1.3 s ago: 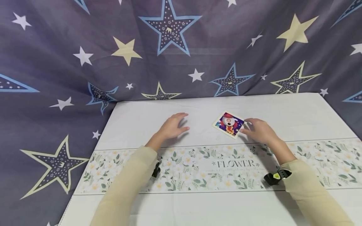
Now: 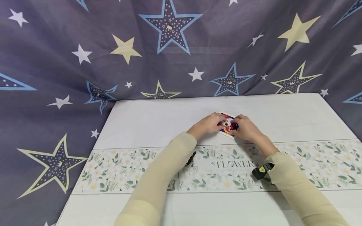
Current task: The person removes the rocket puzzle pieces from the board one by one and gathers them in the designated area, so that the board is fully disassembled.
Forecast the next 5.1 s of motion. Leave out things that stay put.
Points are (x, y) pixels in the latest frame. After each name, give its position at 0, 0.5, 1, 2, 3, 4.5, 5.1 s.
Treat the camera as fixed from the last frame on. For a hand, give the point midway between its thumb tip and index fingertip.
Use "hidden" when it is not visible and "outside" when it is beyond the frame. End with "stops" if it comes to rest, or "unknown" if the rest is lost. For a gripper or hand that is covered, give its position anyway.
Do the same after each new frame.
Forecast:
wooden rocket puzzle board: (227, 125) (222, 129) (217, 132) (207, 142) (205, 152) stops
left hand: (221, 124) (214, 128) (209, 132) (200, 143) (198, 154) (193, 147) (193, 147)
right hand: (226, 127) (222, 130) (217, 133) (207, 143) (206, 153) (200, 158) (200, 159)

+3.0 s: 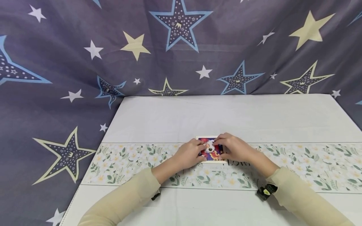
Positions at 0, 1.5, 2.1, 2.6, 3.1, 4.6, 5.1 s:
left hand: (203, 151) (199, 144) stops
right hand: (211, 151) (205, 155) stops

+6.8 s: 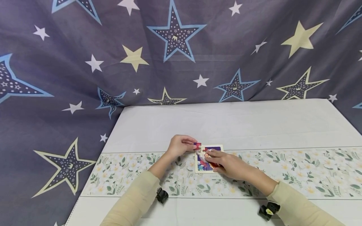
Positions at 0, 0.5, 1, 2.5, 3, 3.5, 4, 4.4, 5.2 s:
red and purple corner puzzle piece: (197, 146) (188, 141) (174, 141) (159, 145) stops
left hand: (193, 144) (183, 139) (170, 138) (155, 142) (155, 143) (157, 140) (172, 136) (188, 141) (204, 151)

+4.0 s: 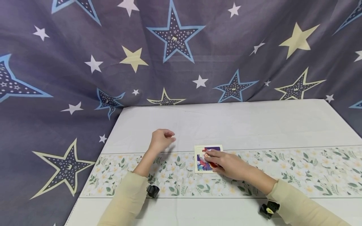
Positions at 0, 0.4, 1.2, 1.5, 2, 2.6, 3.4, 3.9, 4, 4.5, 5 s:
purple, white and red edge puzzle piece: (209, 149) (209, 149) (209, 149) (212, 150) (211, 150) (211, 150) (213, 150) (213, 150) (213, 149) (212, 144) (204, 142)
left hand: (171, 136) (188, 141) (203, 151) (205, 151) (205, 149) (205, 147) (206, 148) (206, 147) (206, 147) (205, 143) (196, 139)
right hand: (205, 163) (206, 165) (210, 166) stops

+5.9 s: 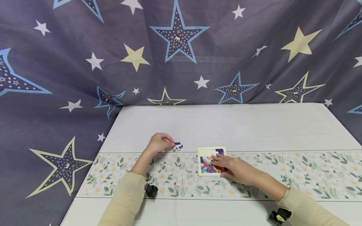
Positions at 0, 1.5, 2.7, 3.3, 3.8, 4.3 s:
left hand: (171, 143) (167, 143) (206, 149) (216, 153) (216, 150) (215, 150)

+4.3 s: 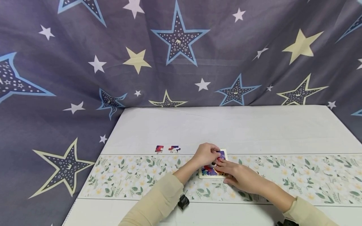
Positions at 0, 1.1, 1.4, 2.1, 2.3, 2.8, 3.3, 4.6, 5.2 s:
dark purple corner puzzle piece: (222, 154) (221, 153) (221, 153) (221, 153) (221, 153) (222, 153) (222, 154) (205, 145) (190, 146)
left hand: (216, 152) (215, 151) (215, 151) (214, 150) (215, 150) (216, 151) (216, 151) (198, 142) (185, 143)

